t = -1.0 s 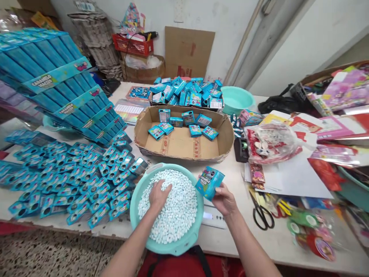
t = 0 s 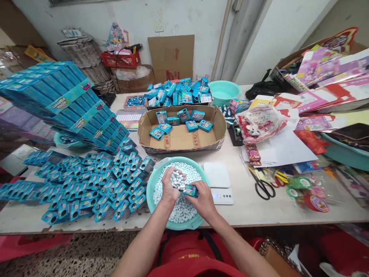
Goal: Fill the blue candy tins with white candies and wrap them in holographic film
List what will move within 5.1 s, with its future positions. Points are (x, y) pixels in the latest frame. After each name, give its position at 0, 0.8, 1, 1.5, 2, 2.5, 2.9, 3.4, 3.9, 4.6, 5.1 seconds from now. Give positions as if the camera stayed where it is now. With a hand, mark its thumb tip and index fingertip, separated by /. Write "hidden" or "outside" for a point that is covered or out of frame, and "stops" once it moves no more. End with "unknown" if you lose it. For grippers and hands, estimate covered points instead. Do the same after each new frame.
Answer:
blue candy tin: (190, 190) (189, 188) (188, 186) (187, 188) (187, 188) (198, 191) (202, 188) (190, 192) (187, 189) (186, 185) (185, 184)
left hand: (175, 168)/(176, 171) (178, 165)/(178, 171) (178, 165)/(178, 171) (176, 164)/(178, 173) (179, 164)/(180, 170) (181, 165)/(181, 167) (185, 176)/(182, 180) (175, 168)/(176, 172) (176, 164)/(176, 171) (171, 159)/(172, 166) (173, 161)/(176, 170)
right hand: (189, 193)/(189, 186) (187, 191)/(189, 183) (187, 191)/(189, 183) (186, 191)/(187, 184) (187, 191)/(187, 183) (195, 193)/(199, 185) (200, 193)/(203, 185) (187, 194)/(189, 187) (186, 191)/(188, 184) (185, 188)/(188, 180) (184, 188)/(185, 180)

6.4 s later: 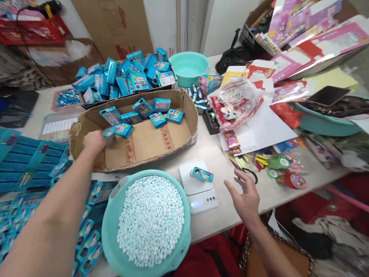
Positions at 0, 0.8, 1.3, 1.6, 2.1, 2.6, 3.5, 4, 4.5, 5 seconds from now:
blue candy tin: (108, 133) (173, 260) (169, 235) (154, 235) (154, 229) (151, 226) (155, 224) (158, 235) (176, 223) (155, 231)
left hand: (107, 133)/(104, 137) (163, 217)/(165, 205) (140, 206)/(142, 208) (125, 219)/(128, 216) (127, 211)/(131, 214) (126, 208)/(131, 213) (130, 210)/(138, 209) (131, 194)/(138, 192) (160, 203)/(159, 204) (118, 221)/(123, 225)
right hand: (226, 180)/(232, 169) (166, 273)/(174, 244) (162, 243)/(168, 228) (150, 238)/(151, 229) (149, 235)/(150, 224) (146, 231)/(147, 221) (147, 232)/(148, 222) (150, 246)/(155, 229) (167, 235)/(173, 217) (146, 242)/(149, 228)

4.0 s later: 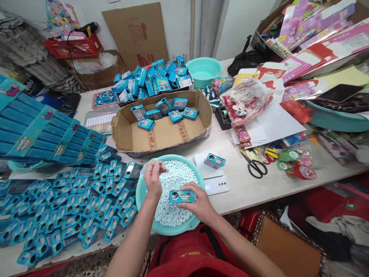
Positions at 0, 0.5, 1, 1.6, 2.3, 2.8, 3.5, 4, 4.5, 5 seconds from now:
blue candy tin: (214, 161) (214, 161) (214, 161) (214, 161) (214, 161) (214, 161) (215, 158) (185, 180) (191, 192) (195, 189)
blue candy tin: (182, 197) (197, 190) (181, 196) (178, 194) (181, 193) (185, 204) (244, 173) (215, 164) stops
left hand: (163, 164)/(167, 165) (180, 181)/(179, 183) (158, 179)/(160, 183) (158, 175)/(161, 183) (160, 170)/(164, 182) (170, 176)/(169, 178) (215, 162)/(215, 155) (185, 182)/(179, 174) (163, 175)/(176, 177) (168, 179)/(173, 177)
right hand: (177, 201)/(181, 191) (190, 196)/(194, 185) (174, 200)/(176, 191) (172, 199)/(174, 190) (175, 199)/(177, 189) (183, 216)/(184, 199) (244, 172)/(250, 169) (207, 173)/(215, 158) (193, 197)/(195, 187) (195, 197)/(199, 185)

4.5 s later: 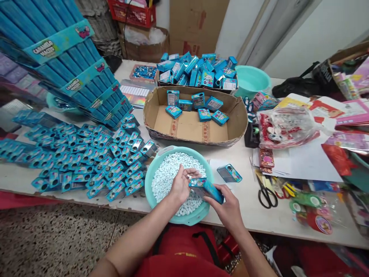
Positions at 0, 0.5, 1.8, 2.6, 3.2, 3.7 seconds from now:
blue candy tin: (205, 189) (209, 188) (81, 190) stops
blue candy tin: (229, 174) (229, 174) (229, 174) (234, 174) (197, 190) (195, 186)
left hand: (182, 162)/(195, 169) (186, 167)/(190, 168) (80, 187)/(75, 188) (190, 176)/(186, 178) (188, 164)/(188, 172) (185, 157)/(185, 167)
right hand: (206, 195)/(211, 186) (209, 195)/(214, 186) (254, 188)/(260, 187) (234, 176)/(238, 172) (196, 191)/(198, 184) (195, 189)/(197, 182)

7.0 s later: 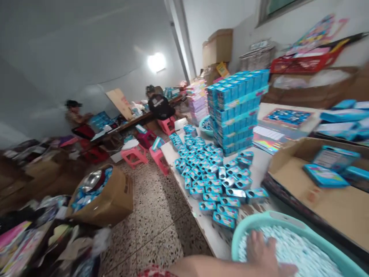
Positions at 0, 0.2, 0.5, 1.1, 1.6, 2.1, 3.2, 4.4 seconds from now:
left hand: (299, 273)/(272, 238) (303, 271)/(287, 253) (310, 264)/(301, 268) (356, 275)/outside outside outside outside outside

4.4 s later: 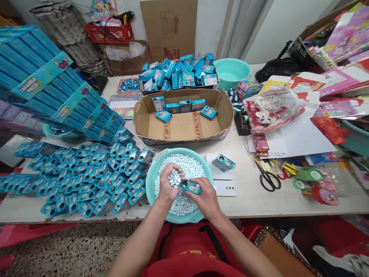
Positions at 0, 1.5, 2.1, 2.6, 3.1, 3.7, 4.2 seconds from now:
blue candy tin: (224, 162) (224, 162) (224, 162) (224, 162) (202, 170) (202, 176) (208, 176)
blue candy tin: (191, 186) (189, 185) (255, 190) (259, 189) stops
left hand: (174, 165)/(175, 169) (175, 159)/(178, 170) (186, 168)/(184, 168) (186, 163)/(185, 165) (179, 158)/(189, 160) (183, 161)/(189, 162) (188, 162)/(192, 166)
right hand: (187, 189)/(189, 180) (183, 189)/(186, 178) (256, 188)/(261, 184) (238, 174)/(254, 167) (205, 172)/(206, 166) (199, 178)/(201, 170) (207, 179)/(210, 171)

